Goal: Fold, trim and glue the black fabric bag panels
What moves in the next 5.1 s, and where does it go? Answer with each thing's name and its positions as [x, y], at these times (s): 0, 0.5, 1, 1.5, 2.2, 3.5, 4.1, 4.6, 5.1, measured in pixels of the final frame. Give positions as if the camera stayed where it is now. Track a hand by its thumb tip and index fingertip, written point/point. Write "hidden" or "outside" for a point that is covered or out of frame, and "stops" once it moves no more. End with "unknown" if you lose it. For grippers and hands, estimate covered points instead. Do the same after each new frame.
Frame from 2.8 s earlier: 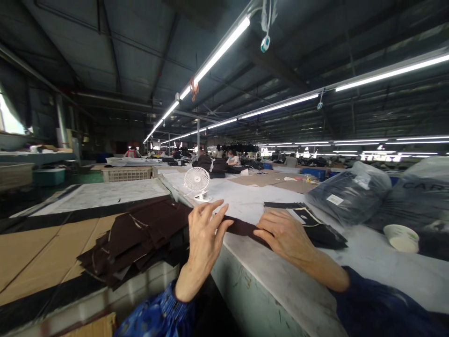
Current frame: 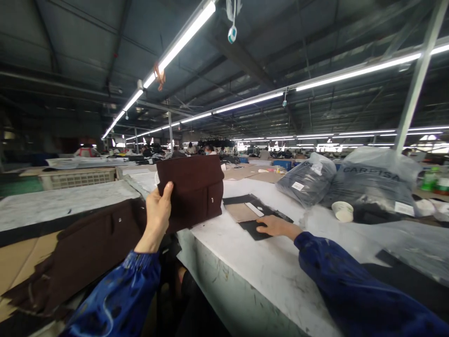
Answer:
black bag panel with tan pocket and brown backing: [191, 192] [230, 281] [254, 313] [251, 324] [245, 325] [237, 321] [242, 305] [251, 302] [253, 324]
left hand: [169, 182]/[171, 185] outside/[274, 318] [247, 266]/[242, 266] [247, 274]/[242, 276] [240, 277]/[234, 282] [218, 258]/[222, 251] [209, 260]/[212, 262] [211, 261]/[210, 270] [220, 275]/[221, 283]
right hand: [251, 224]/[256, 224] [258, 239]/[257, 243] [256, 272]/[262, 273] [256, 267]/[244, 263] [252, 270]/[244, 266] [245, 261]/[246, 272] [258, 232]/[260, 230] [263, 206]/[263, 209] [221, 282]/[229, 282]

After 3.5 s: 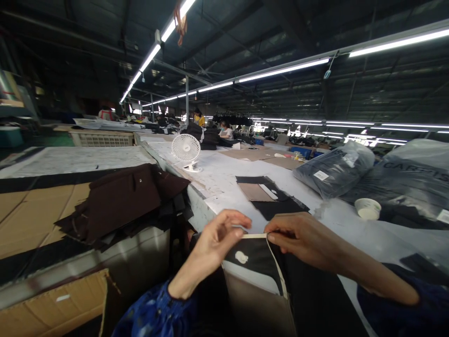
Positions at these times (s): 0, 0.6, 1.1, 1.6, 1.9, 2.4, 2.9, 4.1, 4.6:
black bag panel with tan pocket and brown backing: [265, 288] [276, 275] [276, 274] [281, 294] [280, 295] [282, 294] [273, 279] [280, 271] [263, 280]
black fabric strip: [428, 270] [428, 270] [428, 270] [428, 270] [428, 270] [428, 270] [428, 270] [327, 249] [266, 286]
left hand: [243, 228]/[245, 222] [230, 228]/[231, 230] [232, 229]/[230, 236] [245, 244]/[243, 250] [243, 241]/[240, 250] [245, 238]/[242, 247] [235, 227]/[229, 234] [215, 218]/[238, 235] [207, 221]/[237, 238]
right hand: [269, 236]/[267, 246] [282, 212]/[283, 210] [295, 186]/[292, 189] [244, 250]/[252, 251] [250, 242]/[251, 249] [250, 244]/[253, 250] [301, 202]/[294, 209] [318, 232]/[306, 219] [258, 262]/[256, 270]

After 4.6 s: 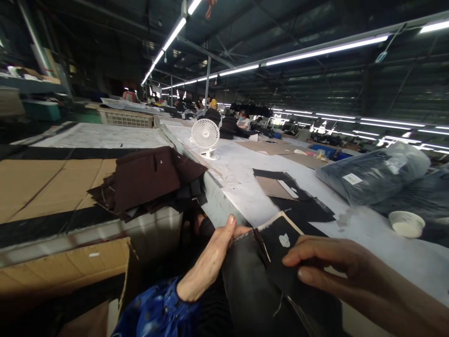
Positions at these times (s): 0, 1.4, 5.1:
black bag panel with tan pocket and brown backing: [295, 286] [294, 271] hidden
black fabric strip: [305, 295] [365, 282] [345, 232]
left hand: [234, 212]/[261, 234] [224, 267]/[225, 255] unknown
right hand: [294, 267]/[287, 273] [319, 225]/[307, 223] unknown

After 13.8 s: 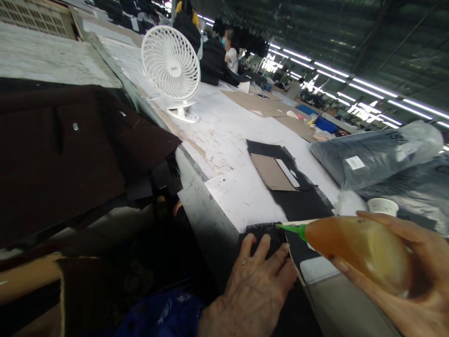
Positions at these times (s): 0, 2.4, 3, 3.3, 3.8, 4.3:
amber glue bottle with green nozzle: hidden [376, 240] [392, 244] [392, 244] [377, 245] [374, 245]
left hand: [288, 275]/[292, 263] [297, 274]/[304, 256] [292, 267]/[299, 261] [293, 267]/[302, 263] stops

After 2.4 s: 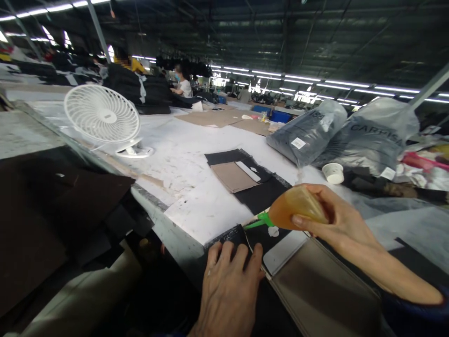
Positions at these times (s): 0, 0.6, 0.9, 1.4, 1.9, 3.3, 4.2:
amber glue bottle with green nozzle: [296, 209] [305, 208] [307, 207] [297, 213] [296, 214] [319, 198] [320, 196]
left hand: [256, 265]/[260, 246] [252, 260]/[260, 252] [253, 260]/[261, 252] [254, 259]/[262, 253] [254, 258]/[262, 252] [260, 252]/[259, 240] [261, 251]/[261, 240]
right hand: [289, 212]/[293, 193] [295, 212]/[301, 192] [296, 212]/[303, 192] [288, 217]/[295, 197] [285, 219]/[292, 197] [315, 196]/[321, 190] [306, 198]/[319, 187]

